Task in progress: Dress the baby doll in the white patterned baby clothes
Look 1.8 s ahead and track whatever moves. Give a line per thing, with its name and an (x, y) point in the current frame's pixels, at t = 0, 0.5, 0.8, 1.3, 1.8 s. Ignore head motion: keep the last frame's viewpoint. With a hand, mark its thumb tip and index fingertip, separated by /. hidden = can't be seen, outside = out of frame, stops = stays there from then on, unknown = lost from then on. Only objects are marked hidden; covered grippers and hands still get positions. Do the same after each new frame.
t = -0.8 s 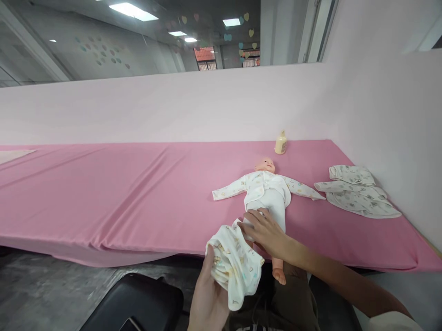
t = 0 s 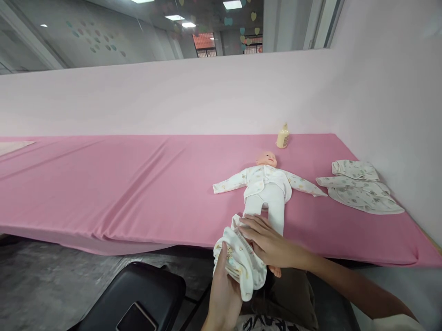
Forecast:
left hand: (231, 243)/(237, 232) (235, 248)/(243, 238) (237, 250)/(243, 239) (236, 250)/(245, 237) (234, 248)/(239, 238)
right hand: (253, 243)/(238, 234) (247, 274)/(246, 259) (253, 272)/(244, 264) (258, 245)/(256, 244) (249, 275)/(239, 260)

